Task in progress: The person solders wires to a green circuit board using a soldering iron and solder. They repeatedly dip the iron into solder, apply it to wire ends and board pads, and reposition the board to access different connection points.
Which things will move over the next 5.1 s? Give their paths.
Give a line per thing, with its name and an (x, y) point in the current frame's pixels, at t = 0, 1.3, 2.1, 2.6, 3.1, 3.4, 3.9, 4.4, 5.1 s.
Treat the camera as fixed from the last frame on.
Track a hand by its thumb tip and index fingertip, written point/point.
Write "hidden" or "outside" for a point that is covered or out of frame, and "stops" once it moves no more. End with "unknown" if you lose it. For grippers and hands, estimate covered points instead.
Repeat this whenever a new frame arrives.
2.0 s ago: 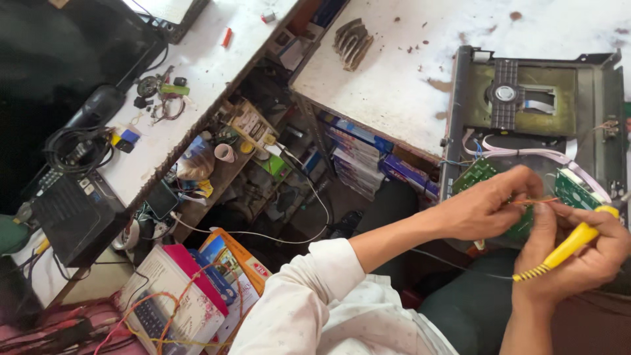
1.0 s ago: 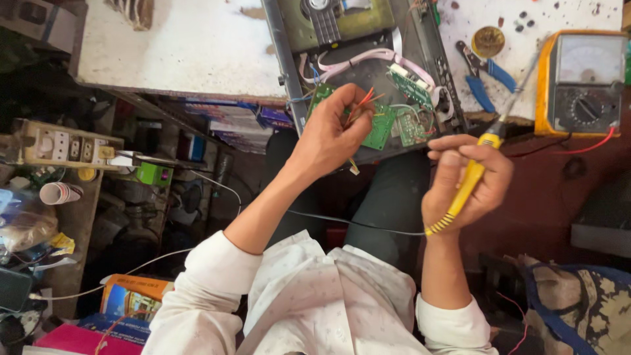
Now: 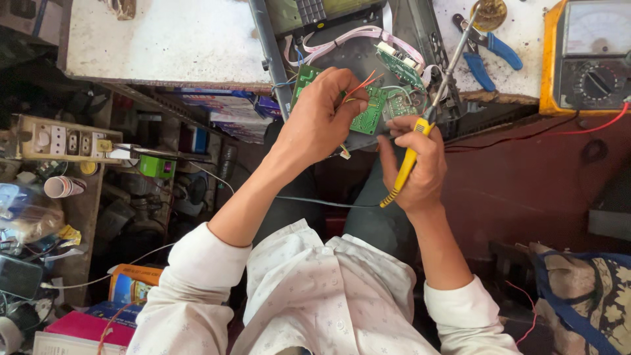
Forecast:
yellow soldering iron: (421, 131) (434, 61) (431, 61) (430, 63) (413, 131) (407, 140) (409, 134) (395, 114) (412, 103)
orange and red wire bundle with white plug: (353, 93) (392, 19) (390, 19) (390, 19) (376, 95) (358, 102) (357, 105) (324, 95) (331, 112)
large green circuit board with brown component side: (350, 106) (363, 84) (365, 82) (365, 82) (334, 92) (333, 102) (330, 100) (341, 109) (330, 99)
left hand: (360, 104)/(356, 99) (384, 36)/(379, 40) (382, 38)/(379, 42) (381, 37)/(379, 42) (368, 106)/(363, 97) (354, 113)/(348, 108) (350, 115)/(346, 107) (332, 109)/(328, 110) (336, 120)/(333, 114)
right hand: (378, 139)/(404, 136) (403, 72)/(419, 77) (406, 73)/(418, 77) (406, 74)/(416, 79) (381, 128)/(401, 140) (374, 142)/(396, 152) (370, 141)/(396, 145) (348, 148)/(381, 124) (345, 149)/(392, 116)

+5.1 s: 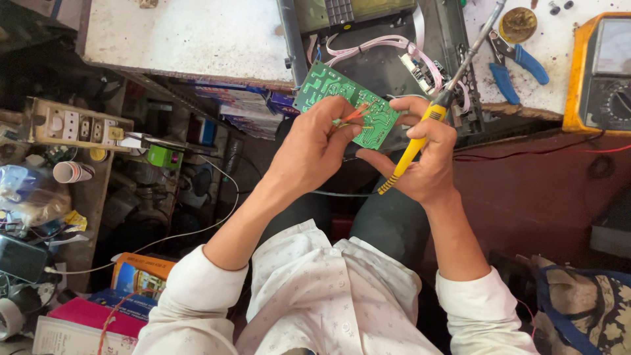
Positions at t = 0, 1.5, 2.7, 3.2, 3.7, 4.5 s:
yellow soldering iron: (434, 114) (474, 89) (455, 112) (425, 124) (552, 184) (517, 219)
orange and red wire bundle with white plug: (350, 117) (410, 1) (368, 92) (362, 137) (369, 135) (373, 137)
large green circuit board with brown component side: (347, 104) (391, 74) (371, 103) (346, 112) (357, 104) (374, 104)
left hand: (355, 127)/(352, 120) (409, 21)/(401, 19) (371, 108)/(364, 105) (364, 142)/(360, 138) (370, 137)/(370, 132) (368, 140)/(375, 136)
right hand: (360, 155)/(413, 126) (414, 98)/(450, 101) (397, 120)/(434, 121) (392, 132)/(413, 136) (539, 232)/(535, 186) (535, 230)/(526, 228)

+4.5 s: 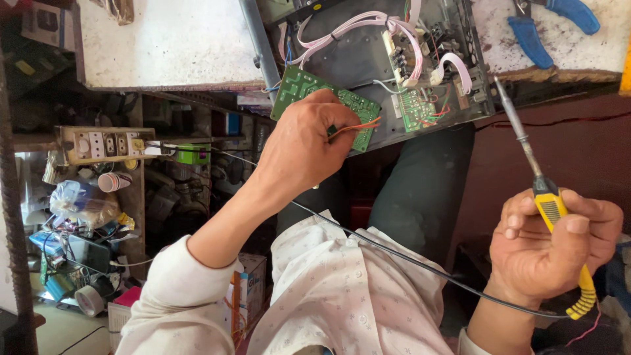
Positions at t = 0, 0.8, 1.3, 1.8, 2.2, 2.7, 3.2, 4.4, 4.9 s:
yellow soldering iron: (549, 205) (521, 206) (516, 209) (514, 209) (512, 211) (509, 214) (507, 213) (496, 216) (494, 216)
orange and red wire bundle with white plug: (353, 128) (346, 116) (353, 118) (356, 113) (356, 120) (355, 120) (354, 113) (347, 101) (346, 101)
large green circuit board with brown component side: (328, 101) (328, 101) (328, 101) (328, 101) (328, 101) (328, 101) (328, 101) (344, 113) (343, 114)
left hand: (348, 133)/(356, 127) (345, 123)/(348, 118) (350, 124)/(350, 123) (351, 119)/(355, 115) (350, 126)/(353, 123) (350, 126)/(350, 123) (348, 122)/(349, 116) (343, 110)/(340, 111) (342, 111)/(339, 113)
right hand: (572, 219)/(562, 216) (541, 215)/(539, 213) (535, 219)/(536, 215) (534, 219)/(531, 218) (532, 222)/(533, 214) (530, 224)/(528, 219) (525, 221)/(520, 223) (513, 216)/(510, 224) (513, 214)/(509, 224)

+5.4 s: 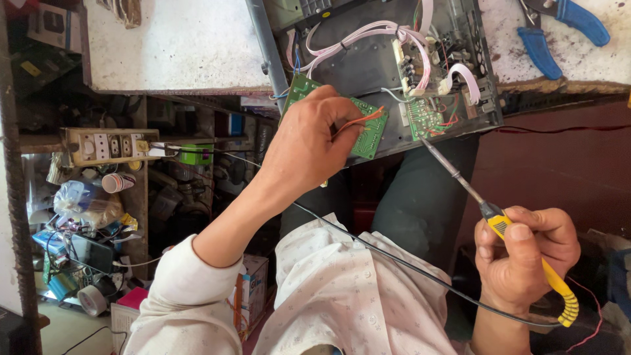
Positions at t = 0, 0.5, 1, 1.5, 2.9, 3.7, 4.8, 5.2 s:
yellow soldering iron: (499, 224) (497, 225) (487, 222) (468, 220) (458, 218) (451, 214) (426, 229) (431, 228)
orange and red wire bundle with white plug: (358, 120) (363, 132) (365, 133) stops
left hand: (354, 129)/(356, 124) (360, 136)/(359, 135) (360, 135)/(363, 135) (361, 137)/(363, 136) stops
right hand: (519, 223)/(515, 233) (517, 224)/(514, 234) (503, 225)/(505, 227) (478, 220)/(480, 221) (468, 217)/(472, 222) (462, 213)/(465, 216) (431, 230)/(440, 230) (439, 229)/(445, 230)

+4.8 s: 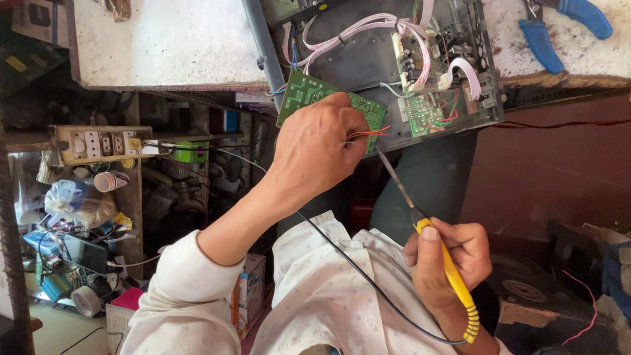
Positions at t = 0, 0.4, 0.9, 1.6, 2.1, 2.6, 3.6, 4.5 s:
yellow soldering iron: (425, 227) (430, 226) (429, 225) (422, 226) (424, 225) (423, 225) (430, 227) (458, 239)
right hand: (430, 228)/(439, 228) (437, 227)/(443, 228) (436, 226)/(442, 226) (428, 228)/(436, 227) (432, 227)/(438, 227) (429, 227)/(437, 227) (437, 229)/(445, 228) (468, 246)/(476, 240)

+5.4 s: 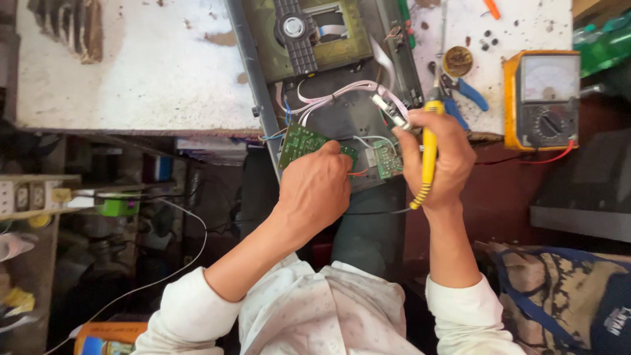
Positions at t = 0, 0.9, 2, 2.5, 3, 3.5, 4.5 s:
yellow soldering iron: (433, 112) (454, 95) (453, 98) (422, 131) (403, 211) (370, 213) (377, 213)
orange and red wire bundle with white plug: (355, 174) (355, 175) (357, 173) (353, 169) (344, 160) stops
small green circuit board with white connectors: (391, 111) (399, 114) (400, 115) (387, 122) stops
left hand: (342, 178)/(341, 179) (337, 182)/(340, 182) (342, 177)/(343, 176) (346, 175)/(346, 173) (341, 165)/(339, 163) (341, 161)/(340, 159) (347, 167)/(348, 158)
right hand: (397, 129)/(415, 116) (422, 109)/(444, 98) (420, 112)/(440, 103) (394, 141)/(409, 133) (361, 219)/(390, 212) (319, 224)/(358, 217) (332, 223)/(365, 216)

